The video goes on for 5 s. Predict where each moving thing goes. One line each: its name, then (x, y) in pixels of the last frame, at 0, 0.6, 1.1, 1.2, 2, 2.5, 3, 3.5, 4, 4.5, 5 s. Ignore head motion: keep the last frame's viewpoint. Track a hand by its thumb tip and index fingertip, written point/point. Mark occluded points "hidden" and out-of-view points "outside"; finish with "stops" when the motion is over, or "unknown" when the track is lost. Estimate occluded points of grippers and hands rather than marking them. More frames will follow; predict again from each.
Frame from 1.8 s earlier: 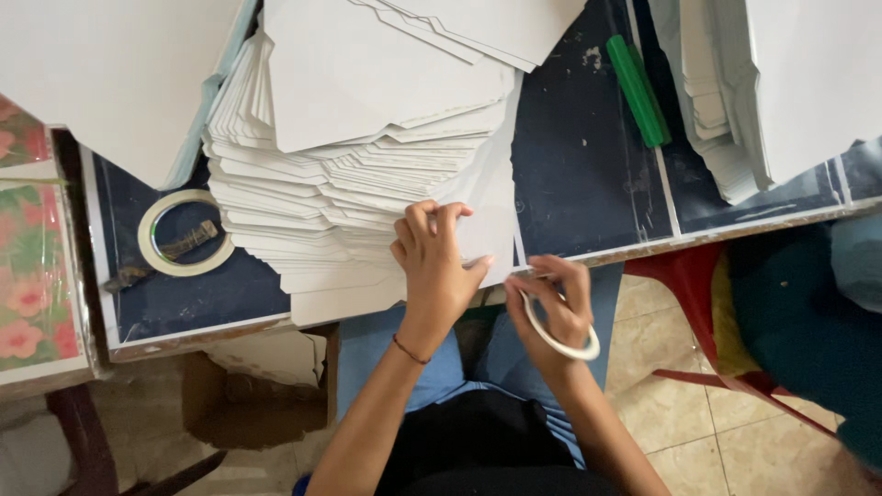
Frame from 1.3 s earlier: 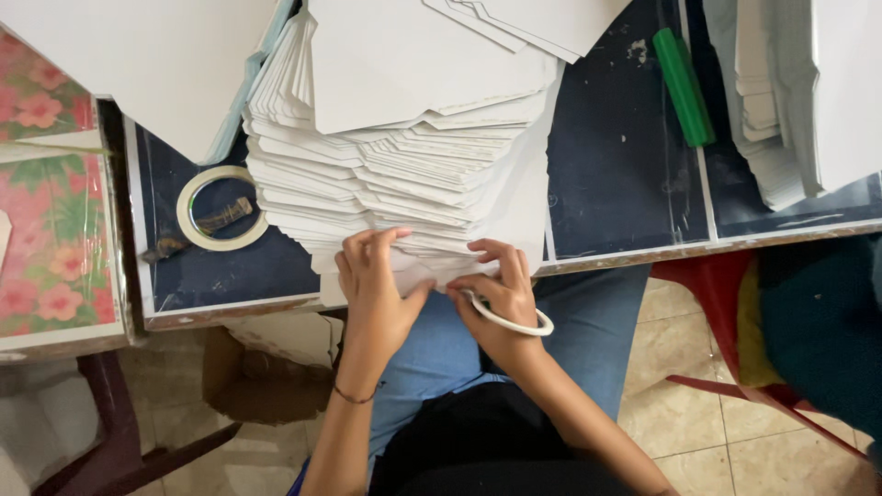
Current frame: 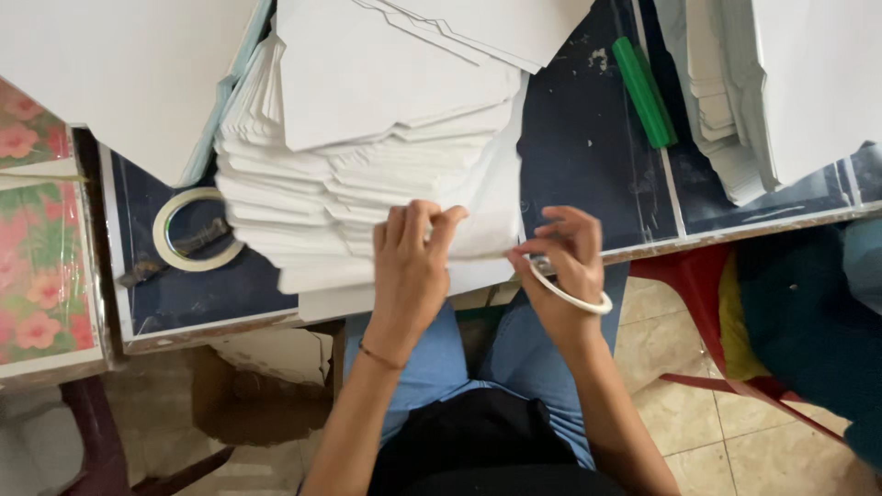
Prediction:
thin white tape roll: (568, 285) (560, 310) (558, 322) (566, 337) (517, 319) (565, 301) (561, 290) (560, 305) (558, 317) (492, 319) (566, 304)
left hand: (439, 231)/(461, 217) (493, 267)/(471, 210) (491, 265)/(468, 211) (492, 267)/(468, 212) (416, 301)/(374, 239) (504, 299)/(488, 244) (494, 293)/(477, 222) (497, 270)/(473, 217) (495, 265)/(472, 215) (413, 299)/(379, 239) (419, 302)/(384, 237)
right hand: (511, 249)/(520, 247) (508, 271)/(512, 275) (512, 276)/(512, 276) (523, 291)/(522, 286) (462, 287)/(466, 282) (515, 271)/(523, 272) (512, 261)/(516, 259) (516, 269)/(513, 269) (511, 275)/(515, 278) (431, 298)/(436, 292) (503, 275)/(512, 272)

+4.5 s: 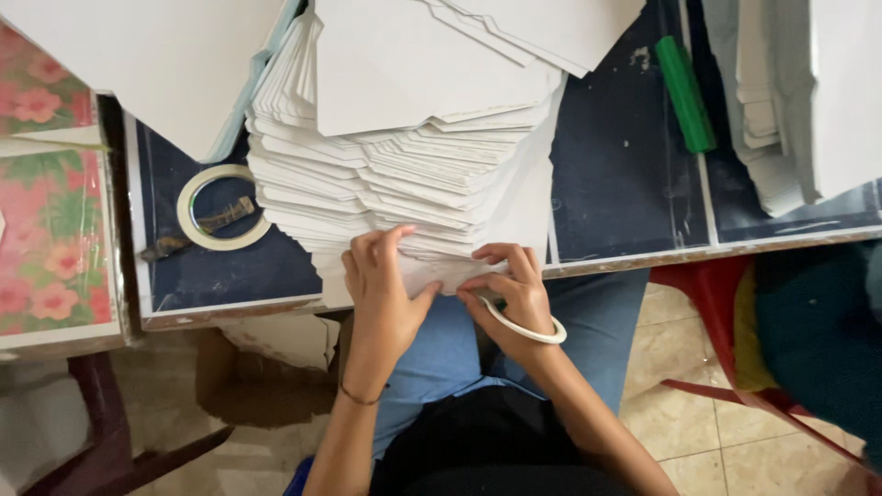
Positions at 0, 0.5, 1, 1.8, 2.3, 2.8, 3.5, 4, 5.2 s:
thin white tape roll: (522, 317) (599, 306) (606, 302) (610, 297) (605, 309) (558, 325) (588, 312) (609, 309) (574, 322)
left hand: (439, 292)/(410, 229) (445, 296)/(414, 227) (542, 281)/(531, 231) (503, 250)/(511, 257) (530, 269)/(516, 215) (454, 270)/(437, 207) (443, 295)/(415, 236) (531, 282)/(519, 253) (491, 252)/(479, 211)
right hand: (459, 292)/(465, 286) (535, 272)/(544, 270) (551, 264)/(559, 265) (558, 260)/(563, 253) (553, 268)/(557, 269) (499, 291)/(502, 286) (526, 275)/(536, 274) (548, 266)/(558, 268) (520, 286)/(527, 278)

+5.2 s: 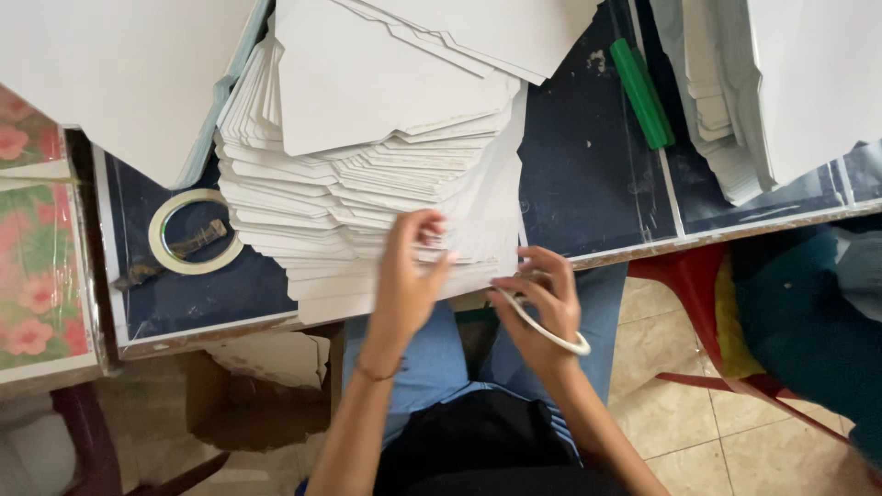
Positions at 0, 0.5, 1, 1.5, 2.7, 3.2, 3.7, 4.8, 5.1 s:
thin white tape roll: (543, 320) (484, 319) (565, 297) (590, 300) (525, 319) (495, 325) (562, 297) (563, 302) (550, 314)
left hand: (458, 256)/(443, 217) (420, 304)/(367, 247) (456, 293)/(412, 228) (455, 246)/(463, 246) (431, 267)/(407, 214) (416, 304)/(373, 244) (484, 288)/(468, 232) (497, 264)/(470, 219) (475, 256)/(454, 215)
right hand: (490, 288)/(495, 280) (428, 297)/(428, 293) (513, 274)/(524, 274) (530, 253)/(538, 255) (467, 295)/(470, 293) (440, 289)/(445, 273) (514, 272)/(524, 275) (515, 267)/(518, 268) (498, 281)/(503, 274)

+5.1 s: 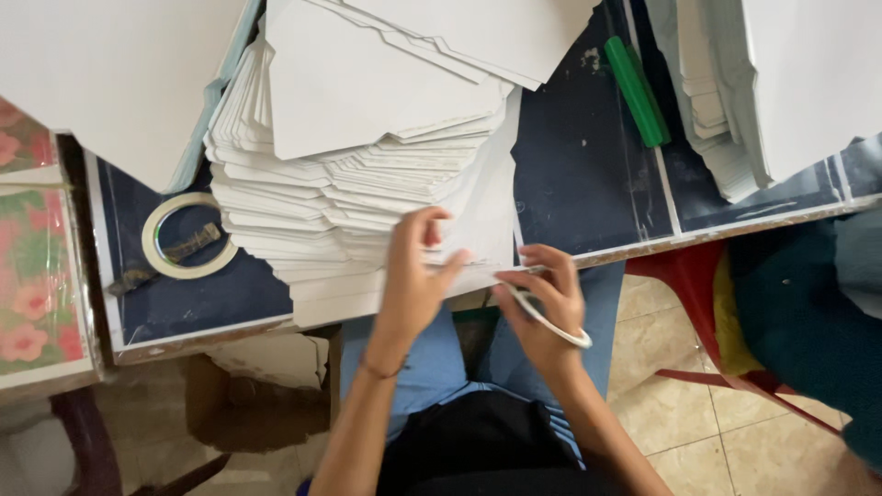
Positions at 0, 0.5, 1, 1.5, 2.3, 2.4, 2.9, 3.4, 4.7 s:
thin white tape roll: (547, 314) (479, 324) (560, 302) (586, 295) (566, 324) (575, 333) (522, 322) (479, 325) (581, 296)
left hand: (471, 256)/(449, 216) (416, 309)/(381, 252) (456, 289)/(433, 235) (445, 241)/(463, 244) (496, 270)/(479, 230) (495, 270)/(476, 230) (404, 298)/(369, 250) (397, 301)/(371, 260) (455, 244)/(465, 246)
right hand: (495, 282)/(499, 275) (422, 301)/(425, 298) (508, 273)/(519, 274) (518, 247)/(534, 248) (513, 286)/(517, 286) (527, 292)/(528, 289) (470, 295)/(471, 283) (421, 307)/(422, 299) (518, 250)/(528, 254)

